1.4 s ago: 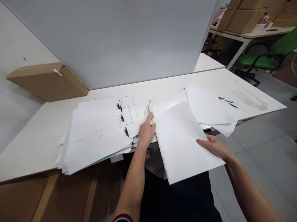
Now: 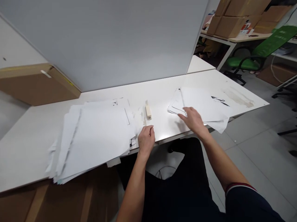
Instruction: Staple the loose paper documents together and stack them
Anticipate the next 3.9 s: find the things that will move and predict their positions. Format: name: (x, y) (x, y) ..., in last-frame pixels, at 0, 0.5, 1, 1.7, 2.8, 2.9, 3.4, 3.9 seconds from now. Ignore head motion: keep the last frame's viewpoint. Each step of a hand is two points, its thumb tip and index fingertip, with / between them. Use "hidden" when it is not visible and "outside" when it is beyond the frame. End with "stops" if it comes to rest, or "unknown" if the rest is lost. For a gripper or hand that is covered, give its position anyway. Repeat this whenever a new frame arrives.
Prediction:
set of white paper sheets: (202, 104) (202, 105) (186, 110) (171, 118) (171, 92) (166, 97) (175, 118) (182, 117)
left hand: (152, 129)/(154, 126) (152, 129)/(154, 126) (158, 122)/(159, 121) (158, 122)/(159, 119) (138, 111)/(128, 103) (144, 114)/(114, 99) (153, 129)/(151, 125) (144, 124)/(142, 121)
right hand: (177, 115)/(179, 111) (195, 118)/(192, 118) (182, 131)/(184, 135) (192, 112)/(189, 106) (189, 105)/(186, 104) (200, 99)/(195, 99) (196, 107)/(192, 111) (206, 106)/(206, 109)

